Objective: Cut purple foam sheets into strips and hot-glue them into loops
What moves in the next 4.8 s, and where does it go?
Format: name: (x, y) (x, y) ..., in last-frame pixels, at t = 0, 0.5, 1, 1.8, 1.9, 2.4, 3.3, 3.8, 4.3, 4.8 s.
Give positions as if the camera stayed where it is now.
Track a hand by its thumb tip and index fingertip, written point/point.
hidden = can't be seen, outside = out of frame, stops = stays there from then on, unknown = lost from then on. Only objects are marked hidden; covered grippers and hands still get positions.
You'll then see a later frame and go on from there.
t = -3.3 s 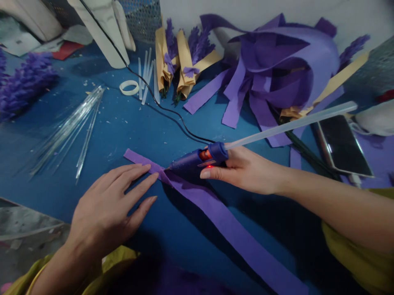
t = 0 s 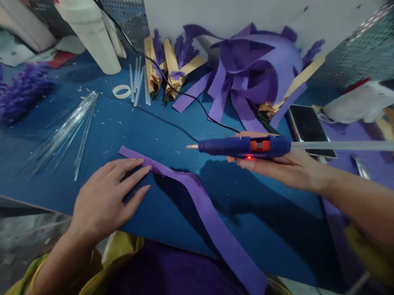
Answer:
blue hot glue gun: (249, 147) (209, 134) (211, 138) stops
long purple foam strip: (196, 188) (197, 184) (195, 174) (195, 216) (196, 225) (213, 276) (214, 294) outside outside outside
left hand: (146, 185)/(152, 168) (140, 173)/(149, 161) (151, 164)/(147, 159) (152, 206)/(155, 203) (158, 216)/(160, 215) (179, 262)/(175, 252) outside/(201, 276) outside/(203, 290) outside/(200, 286) outside/(205, 290)
right hand: (235, 162)/(232, 153) (229, 139)/(213, 130) (231, 142)/(215, 130) (214, 250)/(219, 232) (228, 255)/(234, 249) outside outside outside outside outside

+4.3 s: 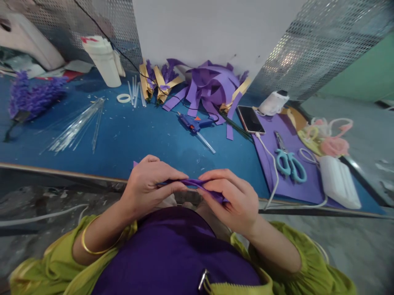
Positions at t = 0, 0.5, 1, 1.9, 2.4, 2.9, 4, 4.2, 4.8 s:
long purple foam strip: (193, 183) (192, 184) (197, 182) (199, 116) (194, 126) (194, 123) (204, 108) (204, 107) (200, 112)
left hand: (190, 184)/(188, 183) (190, 185)/(190, 181) (182, 177)/(182, 181) (196, 118)/(196, 119) (188, 126)/(188, 128) (184, 124)/(185, 125) (159, 91)/(158, 95) (184, 109)/(181, 114) (171, 104)/(169, 114)
right hand: (201, 189)/(201, 192) (198, 189)/(201, 194) (211, 184)/(214, 190) (201, 119)/(206, 124) (201, 128)/(202, 133) (204, 125)/(205, 130) (216, 114)/(219, 119) (214, 114)/(217, 120) (208, 117)/(212, 124)

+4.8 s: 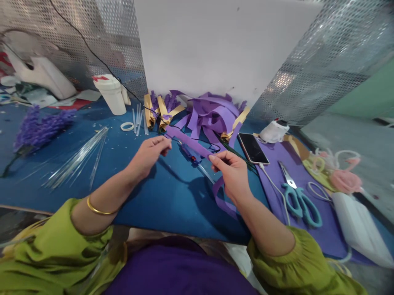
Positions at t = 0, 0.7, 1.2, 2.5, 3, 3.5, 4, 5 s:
blue hot glue gun: (191, 154) (191, 154) (191, 154) (197, 151) (202, 152) (204, 151) (201, 155) (196, 157)
long purple foam strip: (200, 149) (192, 165) (175, 173) (179, 176) (188, 170) (189, 174) (188, 178) (174, 176)
left hand: (171, 141)/(168, 150) (182, 161)/(183, 162) (149, 154)/(158, 156) (162, 159)/(168, 162) (170, 160)/(176, 159) (177, 164)/(177, 159) (175, 163)/(174, 160) (168, 170)/(175, 168)
right hand: (208, 156)/(212, 161) (195, 168)/(198, 170) (191, 187)/(184, 183) (204, 157)/(197, 149) (200, 159)/(201, 161) (202, 157)/(203, 164) (199, 161)/(202, 167) (194, 163)/(198, 167)

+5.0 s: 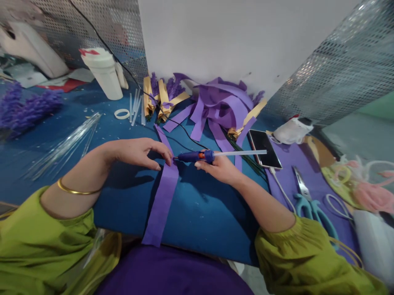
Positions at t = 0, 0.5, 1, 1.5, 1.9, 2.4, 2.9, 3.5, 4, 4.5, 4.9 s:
left hand: (162, 169)/(172, 166) (162, 171)/(171, 169) (162, 171)/(172, 168) (163, 173)/(172, 169) (164, 173)/(171, 170) (164, 175)/(171, 171) (164, 176)/(172, 171) (164, 176)/(172, 171) (159, 184)/(172, 174) stops
right hand: (193, 163)/(198, 167) (192, 162)/(199, 168) (193, 163)/(203, 170) (194, 164)/(203, 169) (194, 166)/(207, 172) (195, 167)/(209, 173) (196, 169)/(210, 172) (196, 164)/(211, 173) (194, 161)/(204, 167) stops

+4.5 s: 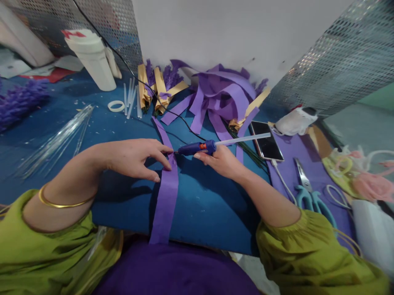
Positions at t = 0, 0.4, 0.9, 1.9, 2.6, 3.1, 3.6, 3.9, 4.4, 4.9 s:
blue hot glue gun: (198, 148) (199, 149) (201, 151) (208, 140) (200, 146) (199, 144) (193, 144) stops
long purple foam strip: (170, 178) (169, 178) (169, 178) (172, 180) (179, 178) (177, 178) (167, 166) (175, 155) (187, 142) (185, 147)
left hand: (160, 181)/(172, 171) (160, 181)/(172, 171) (160, 180)/(172, 172) (161, 180)/(173, 170) (157, 169)/(175, 159) (172, 151)/(174, 149) (169, 145)/(166, 143) (166, 132)/(163, 131) (170, 144)/(171, 147) (173, 148)/(174, 151)
right hand: (193, 154)/(202, 160) (194, 155)/(203, 161) (196, 158)/(203, 164) (205, 150)/(206, 147) (213, 155)/(204, 145) (216, 148)/(205, 138) (179, 171)/(192, 152) (174, 179)/(180, 150) (195, 163)/(203, 130) (195, 159)/(197, 152)

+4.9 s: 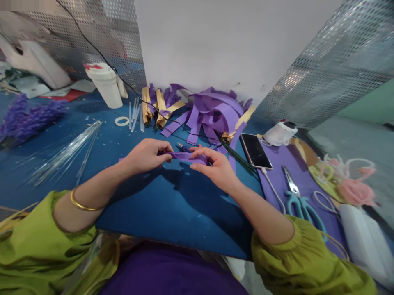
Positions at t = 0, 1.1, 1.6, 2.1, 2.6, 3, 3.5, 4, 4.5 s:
long purple foam strip: (182, 156) (184, 157) (187, 157) (188, 158) (187, 162) (186, 165) (188, 163) (192, 153) (203, 145)
left hand: (172, 157)/(172, 159) (173, 158)/(174, 160) (178, 160)/(175, 161) (182, 162)/(180, 164) (182, 164)/(182, 167) (184, 165)/(184, 169) (184, 165)/(184, 166) (178, 156)/(177, 157) (176, 152)/(174, 153)
right hand: (191, 165)/(193, 160) (193, 161)/(196, 161) (198, 157)/(201, 160) (197, 160)/(201, 162) (193, 164)/(197, 167) (191, 167)/(194, 170) (194, 165)/(196, 169) (208, 153)/(213, 156) (234, 141)/(239, 142)

